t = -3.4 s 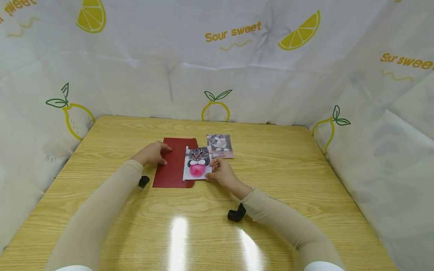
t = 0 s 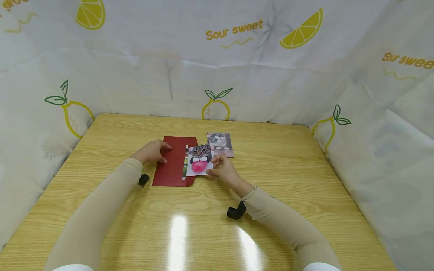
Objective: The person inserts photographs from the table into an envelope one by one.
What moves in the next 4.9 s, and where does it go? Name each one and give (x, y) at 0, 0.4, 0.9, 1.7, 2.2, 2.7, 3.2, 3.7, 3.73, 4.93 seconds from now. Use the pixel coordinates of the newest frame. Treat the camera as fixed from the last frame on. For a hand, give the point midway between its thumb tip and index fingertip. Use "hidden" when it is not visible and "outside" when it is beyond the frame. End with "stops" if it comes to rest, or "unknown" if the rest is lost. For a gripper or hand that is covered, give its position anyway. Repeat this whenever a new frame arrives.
photo of tabby cat with pink ball: (199, 160) (197, 163) (194, 162) (193, 162) (192, 161) stops
right hand: (214, 168) (212, 169) (207, 169) (207, 161) (202, 160) (200, 160) (199, 161) stops

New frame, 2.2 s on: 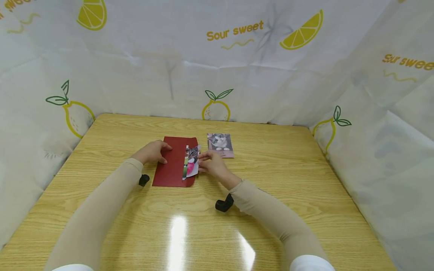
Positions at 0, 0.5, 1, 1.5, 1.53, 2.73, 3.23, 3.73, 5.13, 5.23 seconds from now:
right hand: (202, 161) (200, 161) (199, 161) (199, 160) (199, 160) (196, 161) (194, 162) (193, 162) (217, 143) (224, 142)

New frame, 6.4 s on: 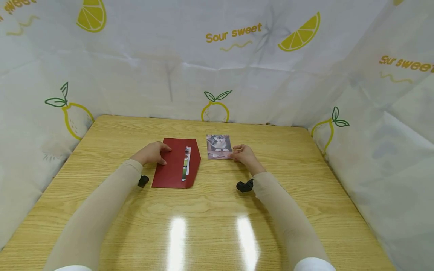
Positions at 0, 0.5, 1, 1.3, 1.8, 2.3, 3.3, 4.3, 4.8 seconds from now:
photo of grey and white kitten: (220, 147) (219, 147) (219, 147) (219, 146) (222, 149) (223, 151) (218, 147) (208, 152) (205, 154)
right hand: (236, 152) (234, 153) (234, 155) (235, 154) (239, 152) (240, 156) (235, 155) (224, 162) (220, 162)

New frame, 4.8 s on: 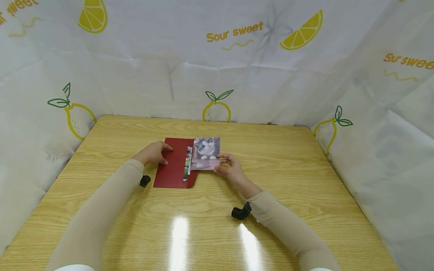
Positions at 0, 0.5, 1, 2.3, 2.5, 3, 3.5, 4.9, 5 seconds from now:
photo of grey and white kitten: (206, 154) (205, 154) (204, 155) (202, 160) (201, 161) (199, 163) (200, 163) (193, 161) (194, 161)
right hand: (221, 162) (220, 163) (218, 164) (215, 168) (214, 169) (213, 169) (216, 164) (202, 162) (202, 162)

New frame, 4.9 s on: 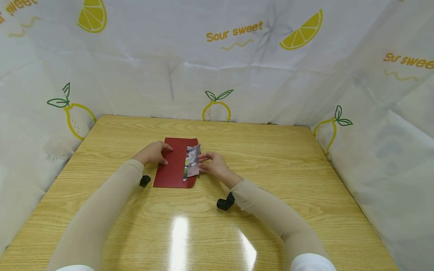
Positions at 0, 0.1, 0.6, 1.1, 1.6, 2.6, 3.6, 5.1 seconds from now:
right hand: (202, 162) (201, 162) (200, 163) (199, 163) (200, 163) (197, 163) (195, 163) (193, 163)

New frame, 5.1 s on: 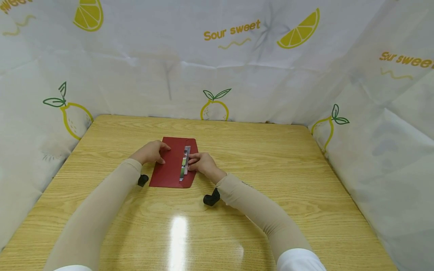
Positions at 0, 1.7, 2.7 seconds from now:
right hand: (192, 163) (192, 162) (216, 156)

